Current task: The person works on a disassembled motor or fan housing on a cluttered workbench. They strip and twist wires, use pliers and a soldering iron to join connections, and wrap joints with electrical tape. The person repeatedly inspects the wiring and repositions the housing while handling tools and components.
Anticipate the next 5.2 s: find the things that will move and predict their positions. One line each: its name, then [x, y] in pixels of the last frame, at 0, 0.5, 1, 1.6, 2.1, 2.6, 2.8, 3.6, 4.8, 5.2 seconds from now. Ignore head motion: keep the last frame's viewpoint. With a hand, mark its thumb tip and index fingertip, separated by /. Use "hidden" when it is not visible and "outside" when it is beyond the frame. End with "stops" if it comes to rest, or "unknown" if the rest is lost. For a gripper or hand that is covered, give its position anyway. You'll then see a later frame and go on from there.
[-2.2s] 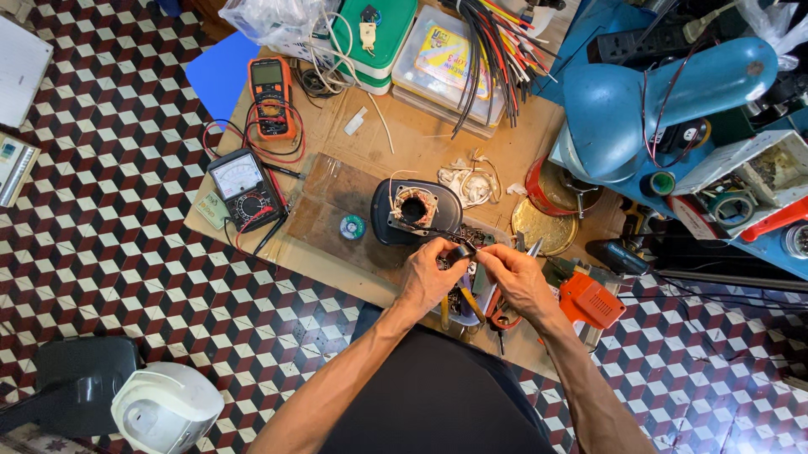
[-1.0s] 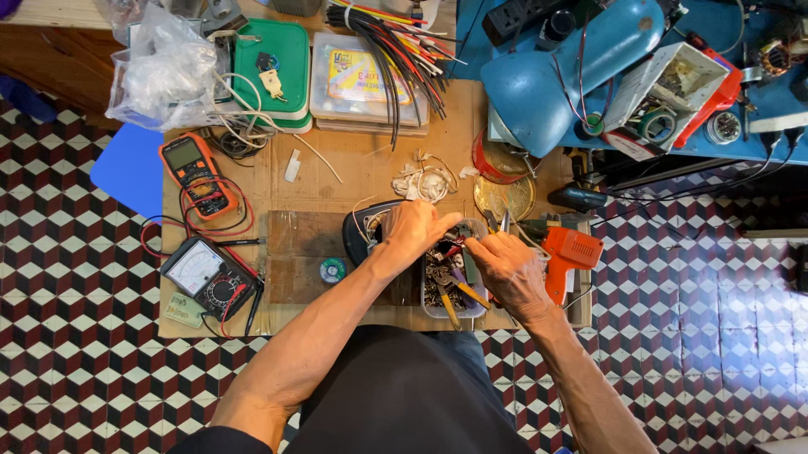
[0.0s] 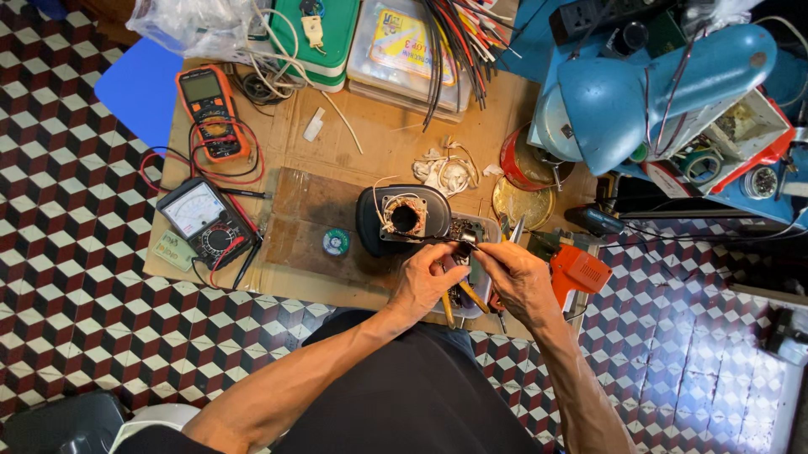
black electrical tape roll: [466, 242] [463, 251] [457, 251] [450, 251] [455, 241] [458, 230] [458, 230] [443, 268] [442, 267] [443, 273]
left hand: [466, 273]/[458, 250] [462, 238]/[462, 253] [463, 221]/[446, 237] [445, 267]/[436, 244] [461, 249]/[451, 252] [455, 211]/[432, 222] [440, 260]/[432, 257] [453, 276]/[441, 276] [455, 276]/[435, 253] [454, 281]/[442, 277]
right hand: [480, 258]/[478, 246] [489, 258]/[485, 251] [488, 262]/[485, 250] [476, 253]/[472, 239] [485, 257]/[475, 243] [476, 261]/[476, 241] [473, 263]/[476, 227] [469, 258]/[459, 244] [460, 264]/[457, 248] [472, 260]/[456, 247]

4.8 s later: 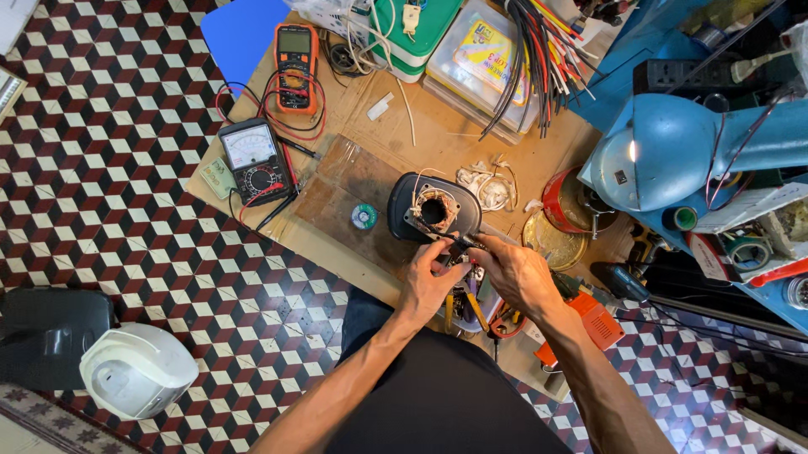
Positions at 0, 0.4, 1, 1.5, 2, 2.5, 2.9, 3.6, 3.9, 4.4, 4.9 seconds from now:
black electrical tape roll: [454, 253] [454, 257] [469, 229] [445, 253] [448, 252] [460, 223] [459, 218] [454, 249] [447, 247] [470, 213] [449, 214]
left hand: [464, 266]/[452, 239] [463, 267]/[452, 262] [479, 213]/[455, 217] [452, 270]/[439, 245] [453, 256]/[440, 255] [460, 201]/[452, 207] [444, 248]/[444, 241] [458, 260]/[453, 241] [449, 252]/[443, 251] [476, 197]/[473, 216] [435, 239]/[435, 238]
right hand: [474, 252]/[476, 238] [487, 254]/[475, 237] [478, 258]/[478, 238] [461, 252]/[464, 235] [478, 249]/[473, 238] [474, 252]/[470, 234] [466, 251]/[473, 213] [469, 240]/[467, 235] [473, 242]/[468, 236] [474, 250]/[460, 236] [460, 253]/[464, 208]

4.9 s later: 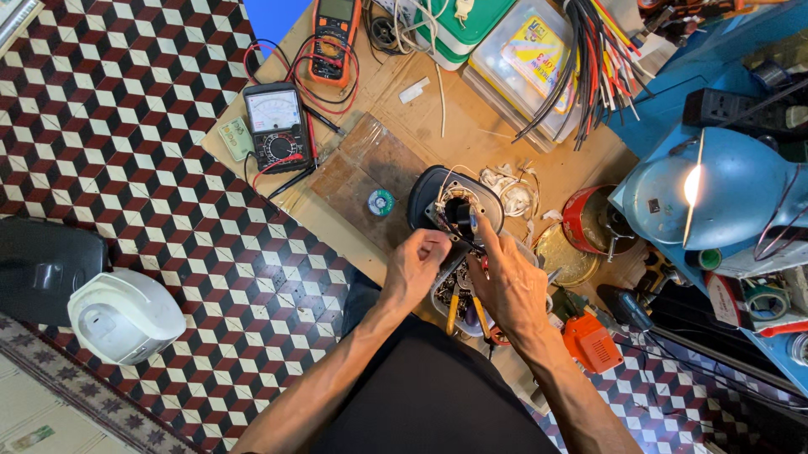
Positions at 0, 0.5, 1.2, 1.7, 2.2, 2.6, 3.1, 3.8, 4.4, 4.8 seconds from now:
black electrical tape roll: [466, 221] [474, 230] [452, 256] [481, 222] [462, 214] [467, 224] [472, 240] [447, 254] [431, 245] [480, 227]
left hand: [445, 242]/[444, 240] [462, 240]/[464, 242] [451, 268]/[442, 262] [483, 212]/[471, 222] [445, 233]/[445, 244] [458, 240]/[458, 246] [449, 240]/[456, 239] [452, 262]/[447, 240] [437, 246]/[421, 240] [489, 219]/[486, 202]
right hand: [470, 262]/[483, 217] [466, 262]/[480, 246] [473, 257]/[470, 252] [472, 262]/[473, 251] [470, 263]/[472, 221] [461, 271]/[473, 242] [477, 253]/[480, 229] [475, 254]/[468, 251] stops

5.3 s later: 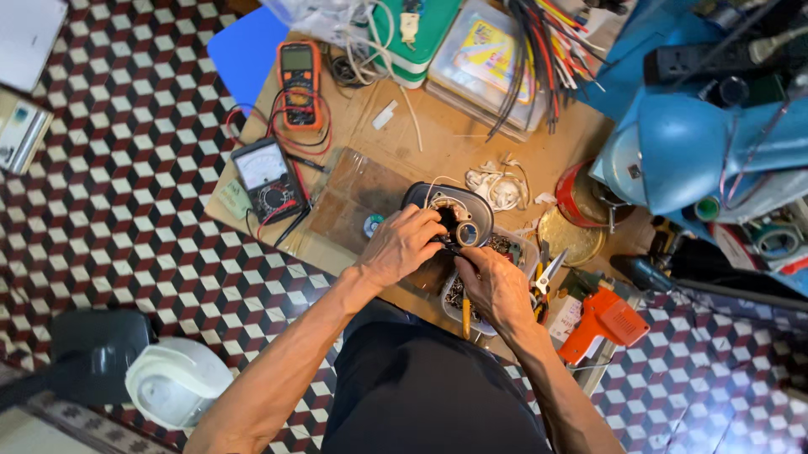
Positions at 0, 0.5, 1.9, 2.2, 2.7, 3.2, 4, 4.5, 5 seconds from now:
black electrical tape roll: [467, 235] [447, 233] [431, 251] [422, 231] [424, 203] [442, 205] [431, 180] [432, 203] [432, 204]
motor stator with wires: [447, 217] [433, 202] [438, 201] [437, 201] [429, 201] [432, 205] stops
black plastic housing: [448, 217] [433, 188] [438, 196] [437, 196] [430, 193] [434, 197] [439, 206] stops
left hand: [440, 249]/[439, 234] [426, 237]/[440, 218] [451, 223]/[449, 223] [456, 212]/[448, 219] [426, 219]/[449, 205] [439, 218]/[463, 195] [444, 188]/[452, 173] [420, 214]/[452, 201] [441, 200]/[447, 185]
right hand: [460, 263]/[463, 252] [452, 251]/[462, 243] [405, 251]/[419, 256] [403, 235]/[424, 232] [462, 235]/[464, 229] [451, 237]/[451, 231] [453, 246]/[452, 236] [431, 228]/[435, 230] [432, 228]/[433, 233]

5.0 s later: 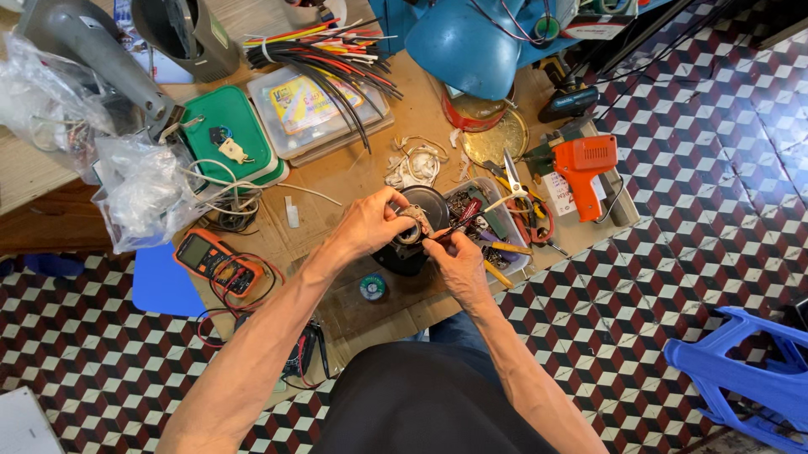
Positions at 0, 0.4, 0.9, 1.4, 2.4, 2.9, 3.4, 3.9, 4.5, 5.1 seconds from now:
black electrical tape roll: [407, 231] [393, 208] [397, 215] [386, 208] [406, 196] [401, 196] [319, 209] [336, 251] [335, 278] [335, 278]
motor stator with wires: [410, 228] [407, 230] [406, 231] [403, 232] [408, 227] [408, 231] [401, 233] [401, 233] [401, 233] [409, 251]
red-handled scissors: [519, 194] [519, 194] [519, 194] [521, 202] [473, 225] [468, 216] [524, 191] [565, 306] [532, 225] [527, 215]
left hand: [408, 222]/[400, 207] [389, 198]/[387, 192] [402, 202]/[397, 198] [406, 199]/[390, 195] [422, 205]/[415, 186] [420, 207]/[413, 188] [300, 198]/[308, 200] [328, 236]/[318, 247] [417, 291]/[428, 288] [432, 279]/[437, 267]
right hand: [426, 244]/[430, 245] [425, 242]/[427, 242] [536, 231]/[543, 229] [525, 222]/[546, 213] [478, 245]/[499, 222] [474, 239]/[498, 207] [516, 230]/[543, 217] [546, 325]/[580, 339] [537, 239]/[549, 225] [449, 255]/[447, 257]

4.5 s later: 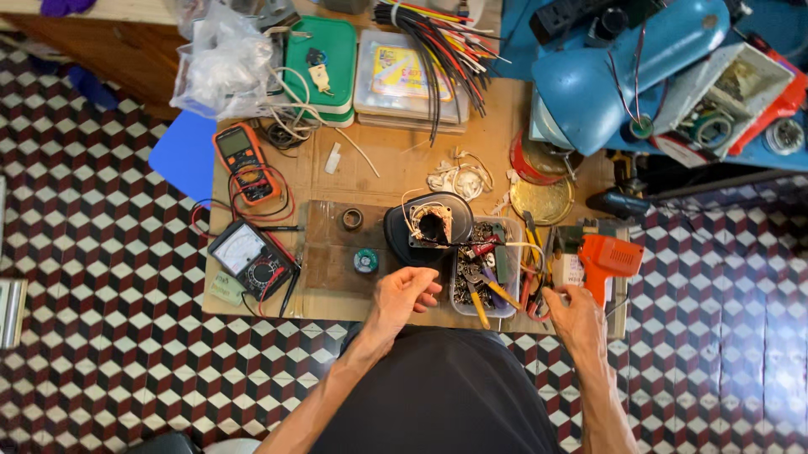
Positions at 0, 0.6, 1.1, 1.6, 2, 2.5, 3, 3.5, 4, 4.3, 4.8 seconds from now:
motor stator with wires: [431, 224] [432, 236] [437, 240] [430, 238] stops
left hand: [425, 268]/[434, 273] [440, 269]/[448, 263] [440, 265]/[447, 264] [411, 254]/[420, 257] [411, 254]/[419, 253] [417, 250]/[420, 254] stops
right hand: [545, 288]/[561, 284] [468, 255]/[464, 257] [481, 230]/[475, 233] [440, 265]/[431, 245] [443, 254]/[433, 228] [434, 249]/[431, 241] [439, 248]/[437, 238] [446, 240]/[440, 242] [439, 250]/[435, 242] [444, 245]/[440, 245] [449, 245]/[446, 245]

